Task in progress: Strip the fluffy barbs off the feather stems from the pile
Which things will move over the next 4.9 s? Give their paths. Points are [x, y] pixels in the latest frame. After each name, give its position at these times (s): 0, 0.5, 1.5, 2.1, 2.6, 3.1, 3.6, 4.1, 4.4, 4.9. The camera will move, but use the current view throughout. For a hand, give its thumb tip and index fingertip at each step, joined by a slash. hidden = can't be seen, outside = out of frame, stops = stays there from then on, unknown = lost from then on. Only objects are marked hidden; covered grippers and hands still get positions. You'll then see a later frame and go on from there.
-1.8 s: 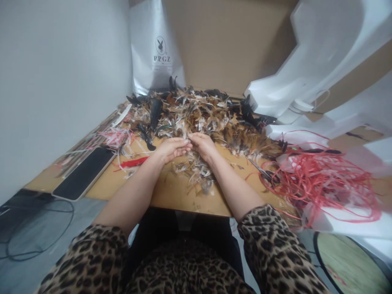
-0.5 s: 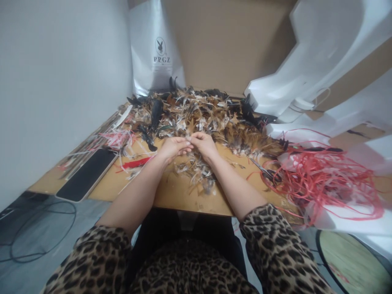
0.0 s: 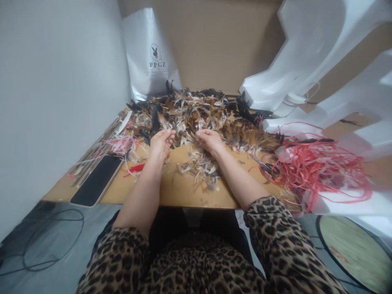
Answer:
small bunch of tan feathers: [164, 123] [159, 122] [173, 125] [174, 125] [179, 128] [185, 130] [189, 132] [190, 132] [186, 130] [185, 128]
left hand: [173, 130]/[172, 131] [166, 128]/[166, 129] [178, 133]/[177, 134] [179, 133]/[178, 134] [182, 135]/[181, 136] [190, 140]/[189, 141] [192, 142]/[192, 142] [191, 142]/[191, 143] [189, 139]/[187, 140] [188, 139]/[187, 140]
right hand: [196, 133]/[197, 135] [183, 141]/[190, 140] [200, 129]/[200, 134] [199, 138]/[196, 134] [204, 148]/[206, 149] [200, 132]/[201, 135] [196, 133]/[197, 137] [196, 136]/[196, 139] [197, 147]/[199, 149] [199, 146]/[198, 149]

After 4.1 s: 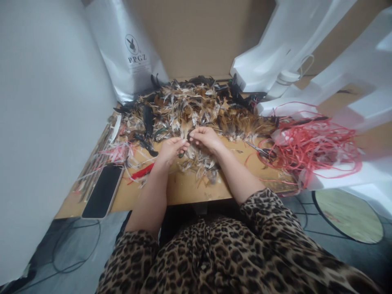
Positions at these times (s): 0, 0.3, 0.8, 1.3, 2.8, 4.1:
right hand: [191, 135]/[191, 137] [194, 144]/[196, 146] [195, 143]/[195, 145] [195, 134]/[196, 135] [190, 132]/[188, 132] [188, 134]/[190, 136]

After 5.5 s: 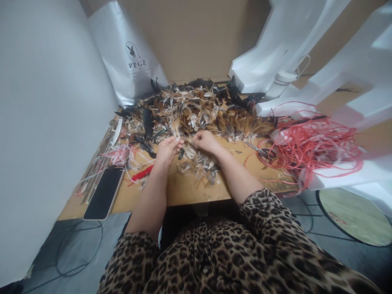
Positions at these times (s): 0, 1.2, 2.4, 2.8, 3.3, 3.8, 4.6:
small bunch of tan feathers: [175, 130] [179, 132] [183, 134] [184, 133] [183, 133] [184, 132] [187, 133]
left hand: [181, 139]/[180, 140] [183, 142]/[184, 142] [188, 144]/[187, 146] [187, 143]/[186, 145] [185, 143]/[184, 144] [186, 143]/[184, 144] [188, 145]/[188, 145]
right hand: [193, 142]/[194, 143] [188, 135]/[192, 138] [186, 141]/[188, 141] stops

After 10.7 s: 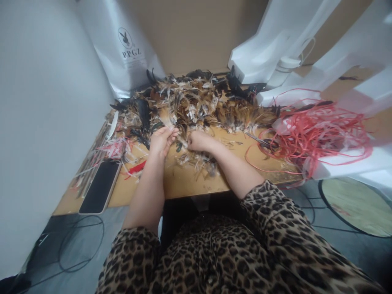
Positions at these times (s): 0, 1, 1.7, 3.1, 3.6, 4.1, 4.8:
small bunch of tan feathers: [168, 120] [173, 120] [176, 122] [181, 121] [182, 122] [181, 121] [170, 120]
left hand: [174, 128]/[175, 127] [180, 130]/[179, 131] [183, 132]/[182, 132] [185, 133]/[186, 133] [187, 134]/[186, 135] [186, 133]/[184, 134] [177, 129]/[176, 131]
right hand: [190, 148]/[190, 147] [183, 135]/[188, 137] [186, 129]/[186, 129] [184, 129]/[187, 130] [184, 130]/[187, 130] [182, 129]/[187, 130] [190, 142]/[190, 142]

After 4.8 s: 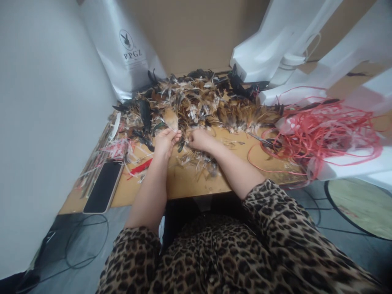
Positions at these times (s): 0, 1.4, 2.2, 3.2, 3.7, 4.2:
right hand: [191, 143]/[191, 143] [184, 128]/[186, 122] [185, 135]/[186, 135] [190, 124]/[189, 123] [189, 126]/[184, 126] [187, 121]/[187, 125]

